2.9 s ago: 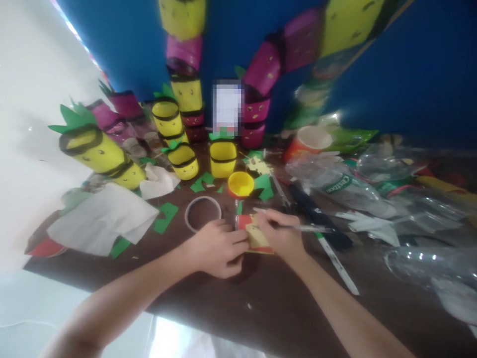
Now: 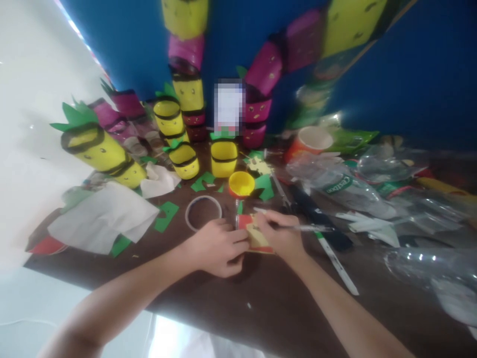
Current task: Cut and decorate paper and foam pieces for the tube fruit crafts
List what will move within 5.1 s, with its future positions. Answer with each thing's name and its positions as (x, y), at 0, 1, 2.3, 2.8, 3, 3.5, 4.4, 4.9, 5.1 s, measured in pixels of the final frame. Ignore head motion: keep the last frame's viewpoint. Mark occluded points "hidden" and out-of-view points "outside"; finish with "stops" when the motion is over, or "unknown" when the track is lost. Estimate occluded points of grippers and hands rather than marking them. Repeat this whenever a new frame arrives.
clear gray pen with black tip: (297, 228) (298, 227) (310, 247) (296, 230) stops

